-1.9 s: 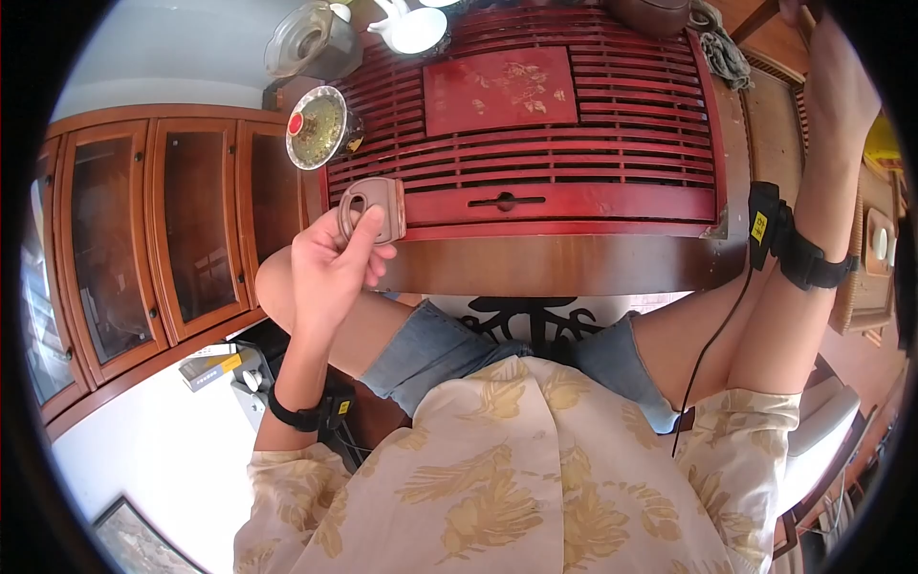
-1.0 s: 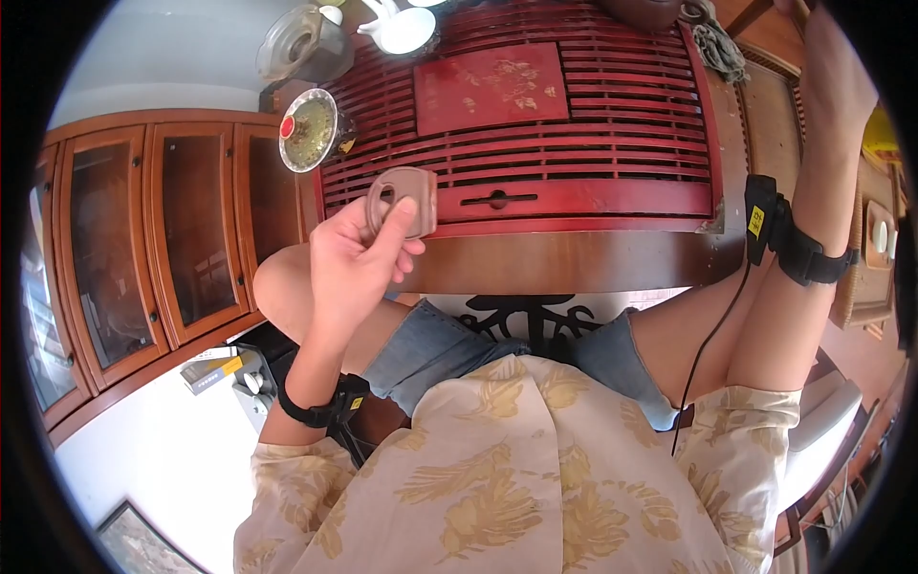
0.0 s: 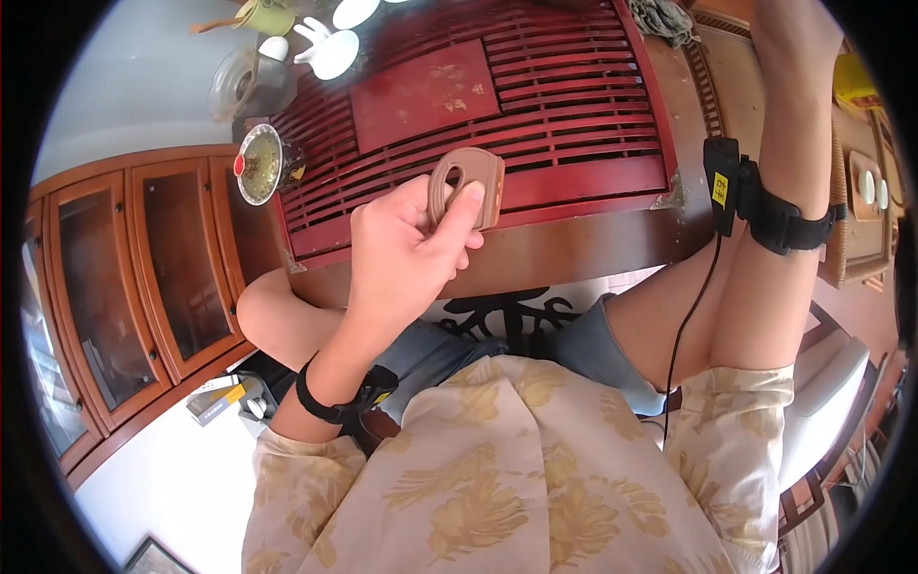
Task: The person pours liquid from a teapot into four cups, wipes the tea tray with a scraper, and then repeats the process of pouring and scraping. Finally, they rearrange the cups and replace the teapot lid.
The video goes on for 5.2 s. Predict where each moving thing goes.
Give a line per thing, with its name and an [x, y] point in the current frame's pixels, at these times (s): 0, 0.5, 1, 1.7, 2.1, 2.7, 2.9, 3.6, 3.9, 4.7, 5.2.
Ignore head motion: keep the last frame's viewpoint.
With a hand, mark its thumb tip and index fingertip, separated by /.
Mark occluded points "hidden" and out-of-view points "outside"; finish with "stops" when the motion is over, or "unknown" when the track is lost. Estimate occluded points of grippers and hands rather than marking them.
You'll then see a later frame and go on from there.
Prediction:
brown tea tray scraper: [469, 188] [499, 181] [561, 172] [481, 59] [399, 67] [430, 46] [447, 27] [388, 151] [413, 145] [403, 148] [468, 128]
left hand: [476, 188]/[478, 204] [508, 182]/[507, 195] [570, 178]/[558, 198] [481, 79]/[449, 77] [390, 101]/[374, 87] [461, 296]/[441, 288] [344, 171]/[322, 160] [173, 156]/[173, 139] unknown

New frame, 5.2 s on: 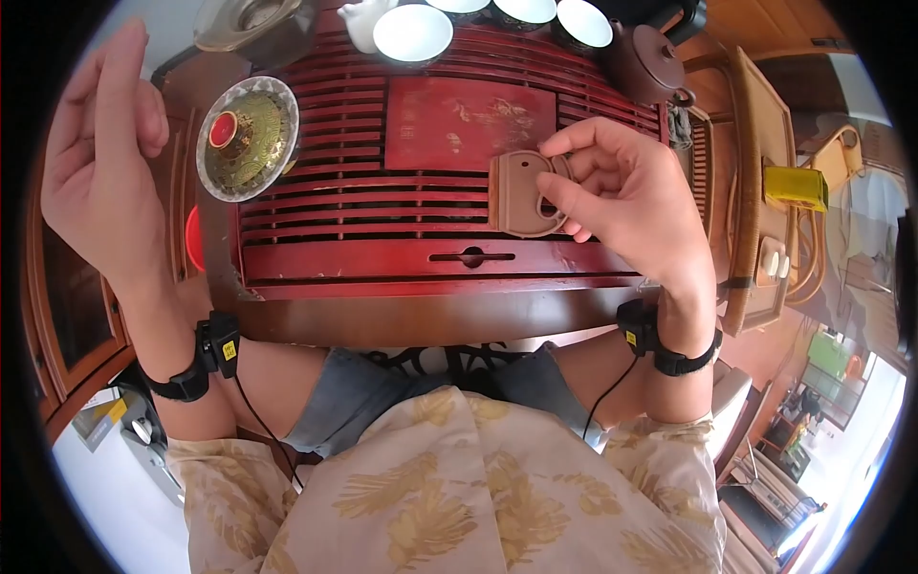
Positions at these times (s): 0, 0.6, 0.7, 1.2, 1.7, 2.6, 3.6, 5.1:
brown tea tray scraper: [528, 192] [541, 183] [510, 192] [598, 204] [557, 187] [588, 186] [634, 181] [646, 168]
left hand: [135, 63]/[143, 33] [138, 56]/[146, 33] [134, 63]/[142, 37] [127, 75]/[138, 40] [132, 66]/[141, 38] [135, 65]/[143, 38] [131, 73]/[137, 54] [127, 76]/[132, 57]
right hand: [549, 183]/[548, 161] [567, 178]/[563, 153] [537, 184]/[536, 155] [620, 196]/[618, 175] [567, 194]/[556, 158] [602, 182]/[600, 159] [643, 180]/[641, 157] [655, 163]/[655, 144]

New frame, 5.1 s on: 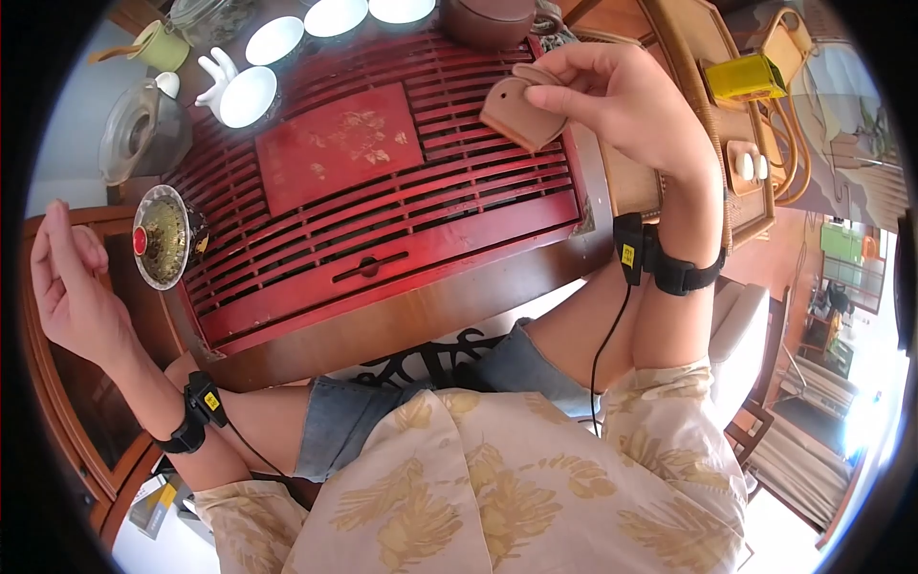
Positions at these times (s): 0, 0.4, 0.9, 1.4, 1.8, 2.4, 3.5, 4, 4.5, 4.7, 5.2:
brown tea tray scraper: [526, 109] [519, 102] [498, 91] [491, 81] [496, 75] [439, 73] [429, 84] [455, 78] [514, 81] [503, 80] [532, 128]
right hand: [531, 100]/[530, 80] [520, 91]/[530, 72] [500, 79]/[511, 72] [491, 66]/[503, 62] [499, 61]/[514, 52] [474, 75]/[455, 67] [475, 91]/[456, 83] [506, 82]/[486, 64] [558, 95]/[544, 73] [544, 103]/[530, 82] [577, 156]/[566, 140]

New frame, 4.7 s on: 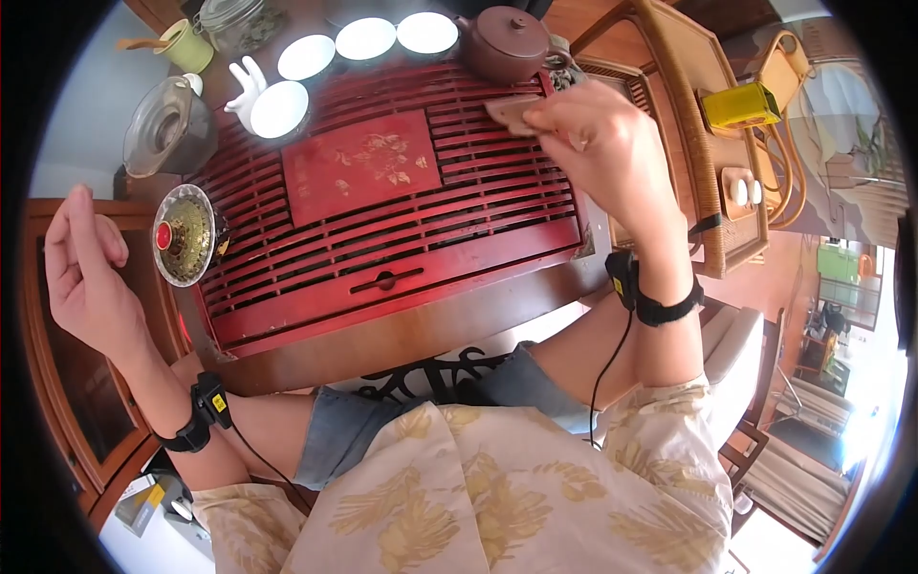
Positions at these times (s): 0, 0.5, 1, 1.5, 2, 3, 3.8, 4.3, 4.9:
brown tea tray scraper: [518, 113] [543, 160] [550, 199] [499, 139] [470, 188] [582, 180] [338, 247] [482, 198] [554, 165]
right hand: [554, 136]/[543, 117] [583, 187]/[573, 172] [580, 230]/[572, 209] [541, 164]/[530, 146] [509, 216]/[484, 207] [592, 180]/[601, 147] [351, 241]/[359, 226] [479, 220]/[481, 202] [555, 149]/[564, 145]

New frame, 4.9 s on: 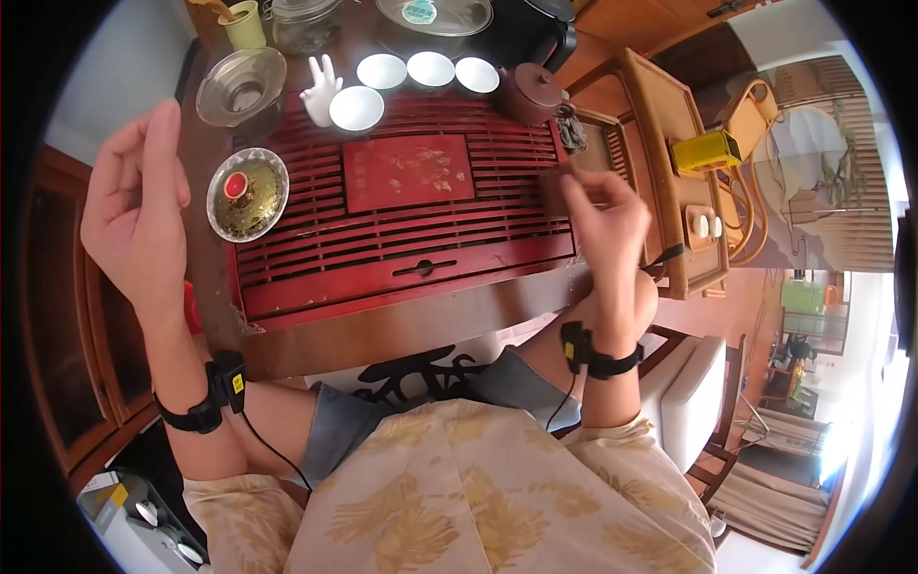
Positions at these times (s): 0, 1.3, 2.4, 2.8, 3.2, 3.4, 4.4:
brown tea tray scraper: [559, 191] [418, 169] [312, 188] [315, 264] [311, 255] [383, 241] [323, 200]
left hand: [169, 122]/[169, 108] [164, 120]/[164, 116] [167, 113]/[166, 112] [169, 113]/[167, 111] [156, 119]/[159, 123] [152, 115]/[156, 127] [160, 117]/[160, 104]
right hand: [562, 179]/[567, 177] [429, 193]/[420, 178] [332, 206]/[326, 200] [346, 289]/[343, 281] [363, 262]/[341, 258] [428, 251]/[404, 244] [376, 200]/[348, 196]

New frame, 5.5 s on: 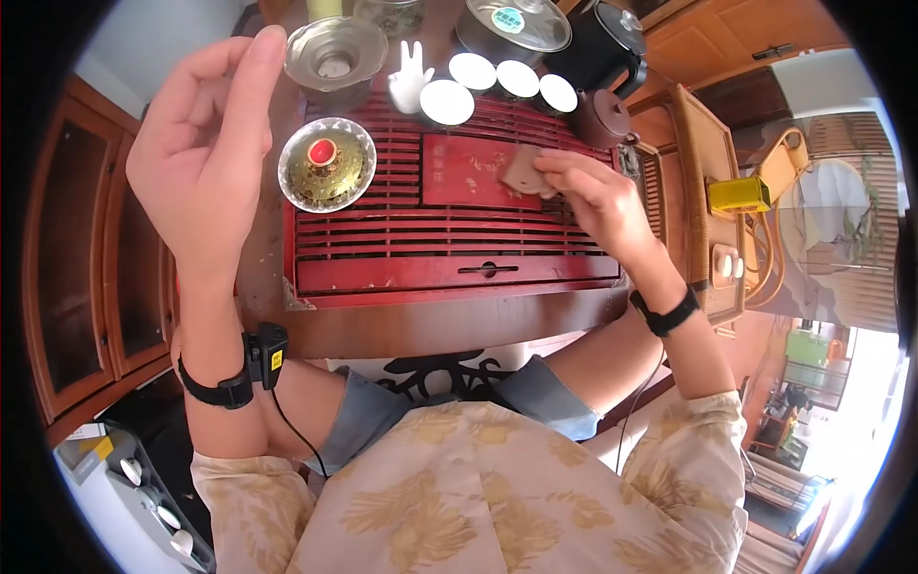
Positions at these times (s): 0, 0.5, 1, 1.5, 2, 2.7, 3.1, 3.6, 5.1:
brown tea tray scraper: [526, 172] [470, 163] [591, 239] [589, 206] [489, 148] [461, 156] [468, 160] [494, 191] [502, 154]
left hand: [268, 54]/[268, 44] [260, 51]/[259, 43] [249, 61]/[250, 54] [567, 213]/[578, 167] [491, 165]/[476, 155] [460, 169]/[444, 167] [468, 174]/[454, 173] [490, 197]/[482, 192] [499, 164]/[489, 160]
right hand: [565, 187]/[550, 176] [514, 181]/[505, 170] [614, 254]/[612, 244] [595, 216]/[599, 198] [650, 170]/[650, 155] [675, 179]/[676, 173] [674, 178]/[671, 172] [678, 181]/[676, 175] [687, 180]/[679, 176]

